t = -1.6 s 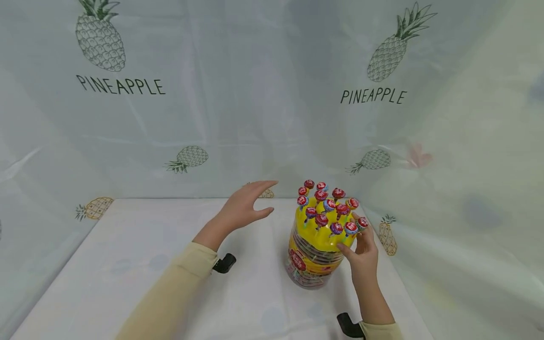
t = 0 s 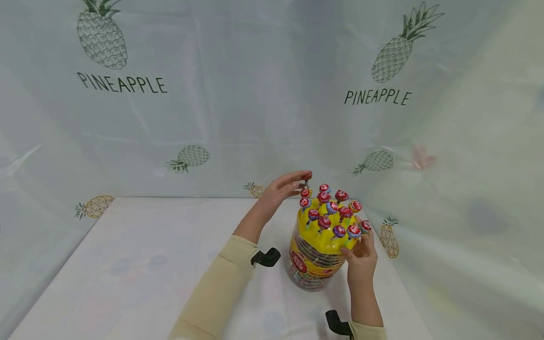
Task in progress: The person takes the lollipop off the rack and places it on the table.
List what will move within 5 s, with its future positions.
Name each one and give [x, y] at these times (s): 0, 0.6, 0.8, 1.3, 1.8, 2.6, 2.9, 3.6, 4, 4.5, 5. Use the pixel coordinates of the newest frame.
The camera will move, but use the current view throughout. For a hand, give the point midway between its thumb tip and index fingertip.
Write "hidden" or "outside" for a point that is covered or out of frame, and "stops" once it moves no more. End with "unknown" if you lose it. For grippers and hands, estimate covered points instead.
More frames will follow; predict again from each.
dark red lollipop with green stick: [308, 177] [281, 199] [276, 209] [266, 228] [265, 241] [267, 244] stops
left hand: [305, 179] [282, 203] [279, 213] [269, 231] [268, 246] [271, 250] [271, 251] [270, 250] [267, 249] [276, 217] [296, 200]

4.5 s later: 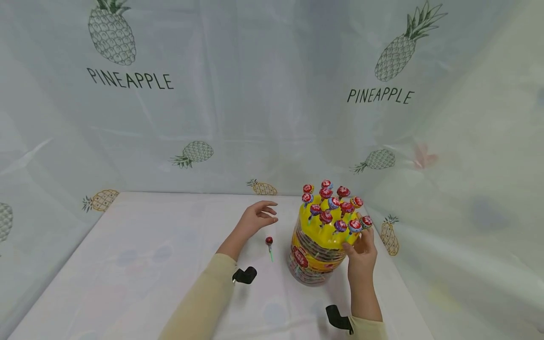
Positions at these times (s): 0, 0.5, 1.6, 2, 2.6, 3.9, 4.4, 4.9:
orange lollipop: [308, 190] [308, 190] [307, 186] [289, 182] [271, 203] [258, 242] stops
left hand: [278, 213] [298, 196] [309, 190] [292, 187] [274, 208] [260, 248] stops

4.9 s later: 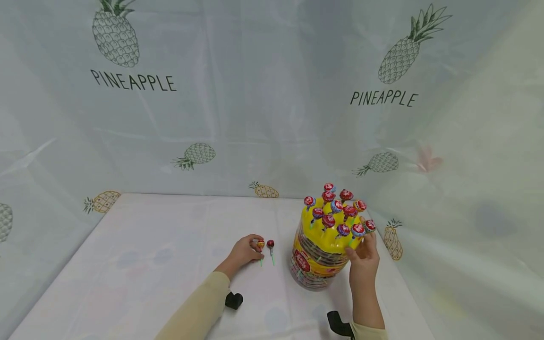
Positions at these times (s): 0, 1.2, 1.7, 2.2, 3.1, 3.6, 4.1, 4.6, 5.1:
blue lollipop: [309, 202] [309, 202] [309, 202] [309, 202] [312, 204] [301, 199] [278, 212] [264, 228] [255, 239]
left hand: [264, 251] [265, 252] [272, 231] [296, 214] [315, 217] [305, 211] [281, 219] [264, 235] [256, 247]

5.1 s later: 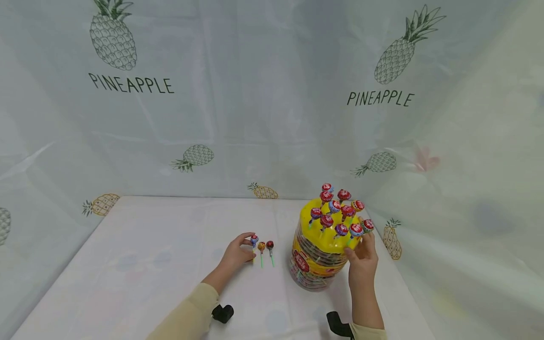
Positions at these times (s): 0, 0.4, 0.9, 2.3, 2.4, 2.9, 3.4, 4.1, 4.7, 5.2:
left hand: [255, 248] [251, 253] [255, 254] [255, 254] [256, 254] [257, 254] [257, 240] [299, 220] [317, 226] [317, 223]

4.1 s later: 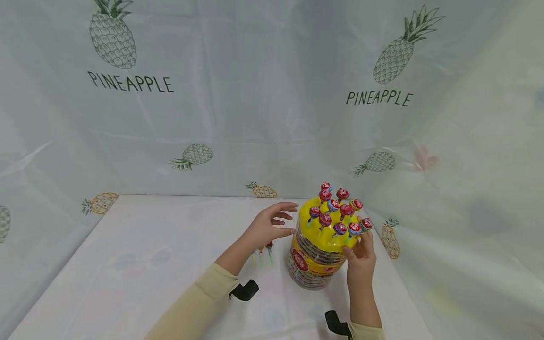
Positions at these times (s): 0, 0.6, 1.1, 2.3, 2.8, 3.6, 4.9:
purple lollipop: [314, 213] [315, 213] [314, 210] [259, 231] [244, 237] [243, 245] [244, 245]
left hand: [298, 219] [316, 225] [316, 222] [261, 239] [246, 245] [245, 252] [247, 253]

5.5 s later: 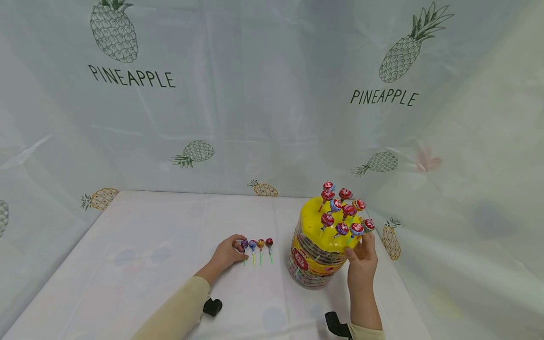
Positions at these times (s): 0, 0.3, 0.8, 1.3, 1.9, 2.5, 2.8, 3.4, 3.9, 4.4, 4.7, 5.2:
pink-red lollipop with yellow stick: [327, 220] [327, 220] [327, 220] [327, 220] [327, 220] [327, 219] [316, 213] [266, 215] [246, 226] [235, 232] [235, 237] [237, 244]
left hand: [247, 252] [246, 252] [256, 229] [293, 220] [327, 224] [331, 220] [319, 215] [269, 215] [248, 228] [237, 237] [236, 243] [239, 251]

